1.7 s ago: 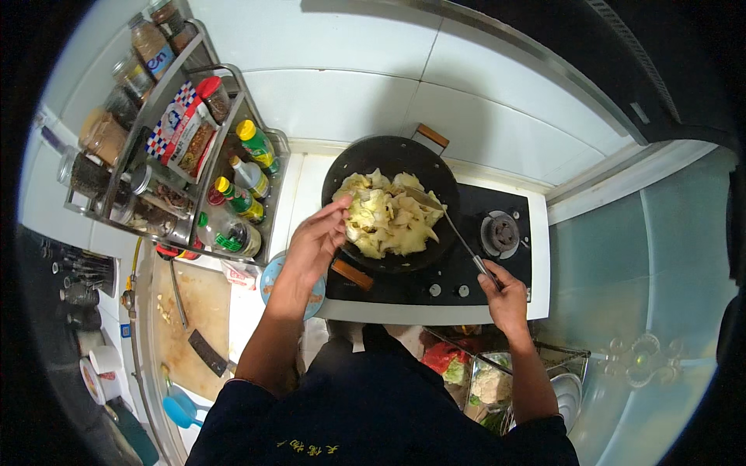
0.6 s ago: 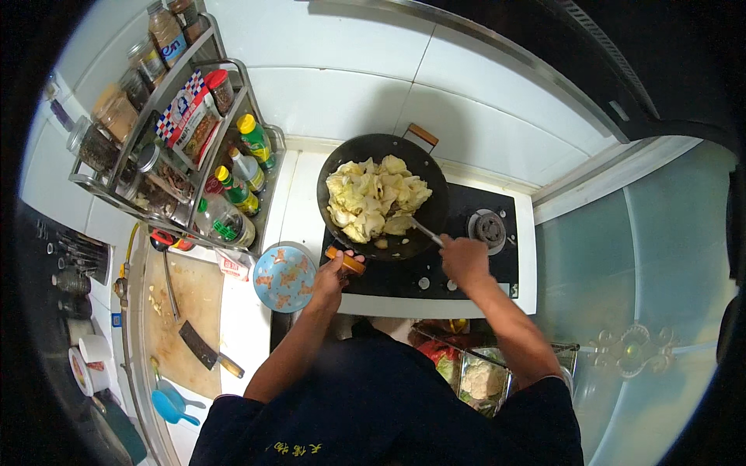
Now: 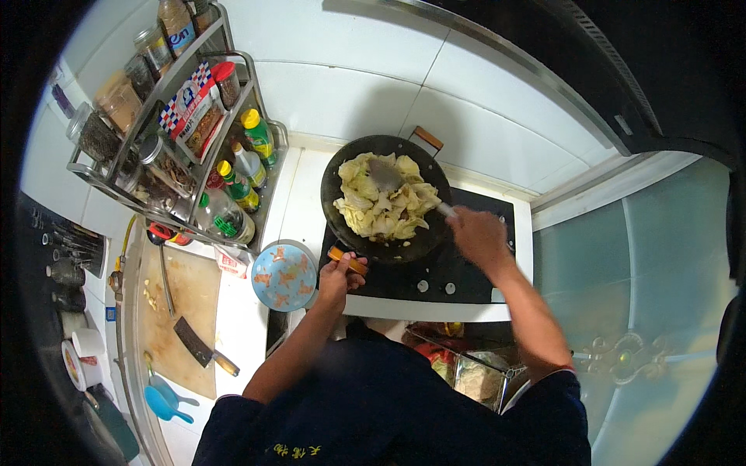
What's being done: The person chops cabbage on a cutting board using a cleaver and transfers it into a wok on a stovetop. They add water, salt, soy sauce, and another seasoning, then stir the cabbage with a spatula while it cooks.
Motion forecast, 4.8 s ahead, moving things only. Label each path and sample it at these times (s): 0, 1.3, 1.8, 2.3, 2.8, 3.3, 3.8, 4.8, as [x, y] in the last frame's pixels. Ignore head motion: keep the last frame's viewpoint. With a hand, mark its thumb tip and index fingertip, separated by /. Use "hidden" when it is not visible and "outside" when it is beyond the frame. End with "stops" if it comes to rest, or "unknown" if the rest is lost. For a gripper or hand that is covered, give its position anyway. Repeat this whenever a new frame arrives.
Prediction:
long-handled metal spatula: [424, 196] [426, 222] [382, 205] [433, 193] [411, 206] [432, 256] [390, 219] [427, 218]
chopped cabbage: [384, 198] [376, 208] [376, 204] [382, 209] [377, 214] [379, 213] [378, 200] [376, 206]
right hand: [450, 219]/[457, 219] [449, 243]/[452, 234] [410, 227]/[405, 212] [447, 202]/[453, 202] [440, 224]/[443, 213] [465, 278]/[466, 265] [421, 247]/[419, 226] [438, 235]/[440, 221]

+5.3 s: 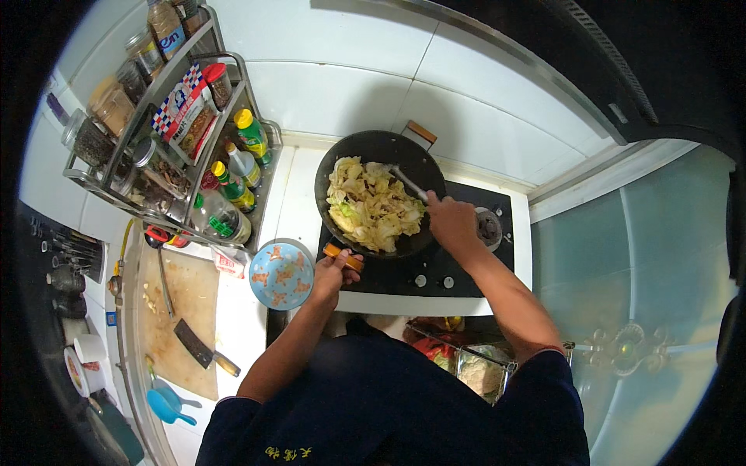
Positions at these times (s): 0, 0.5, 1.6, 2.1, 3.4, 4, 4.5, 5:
long-handled metal spatula: [413, 186] [378, 192] [425, 200] [412, 211] [379, 189] [440, 172] [408, 193] [430, 240]
right hand: [433, 215]/[433, 201] [410, 210]/[403, 195] [445, 215]/[448, 213] [440, 237]/[441, 216] [409, 201]/[401, 188] [463, 189]/[465, 183] [429, 206]/[430, 198] [466, 268]/[466, 250]

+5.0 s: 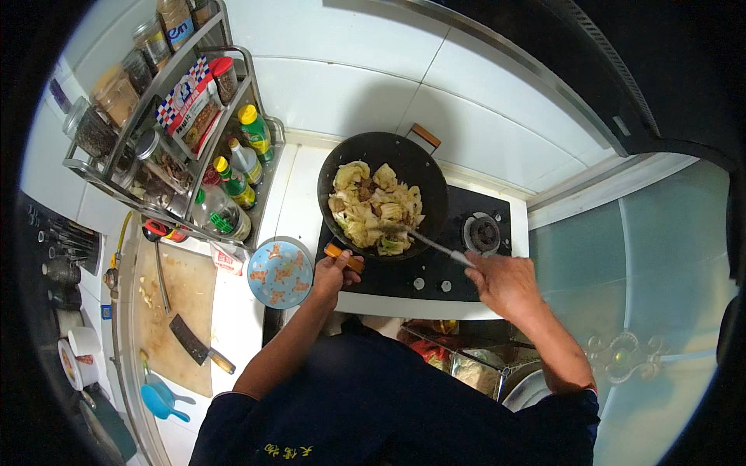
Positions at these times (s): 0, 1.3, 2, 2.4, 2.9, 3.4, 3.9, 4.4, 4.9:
long-handled metal spatula: [432, 243] [412, 191] [414, 250] [447, 183] [419, 198] [411, 202] [396, 176] [414, 246] [420, 220]
right hand: [467, 272]/[467, 255] [429, 202]/[434, 209] [447, 266]/[448, 255] [467, 209]/[473, 201] [434, 209]/[437, 204] [443, 235]/[438, 213] [418, 198]/[411, 179] [448, 259]/[447, 246] [437, 239]/[438, 226]

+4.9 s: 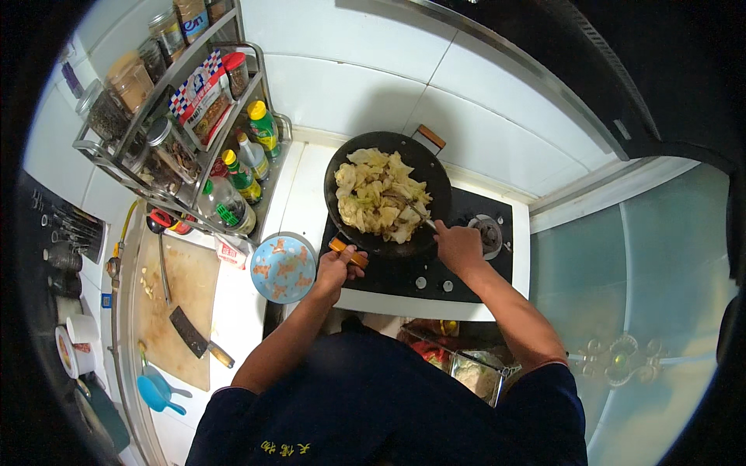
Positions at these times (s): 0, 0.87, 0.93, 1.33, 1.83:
long-handled metal spatula: [424, 218] [434, 236] [436, 239] [412, 248] [332, 283]
left hand: [352, 244]/[360, 251] [329, 292]/[337, 295] [329, 298]/[339, 303] [300, 332]/[308, 335] [255, 387]/[258, 389]
right hand: [441, 237]/[442, 224] [441, 273]/[446, 266] [443, 272]/[448, 263] [417, 293]/[422, 284] [365, 304]/[367, 293]

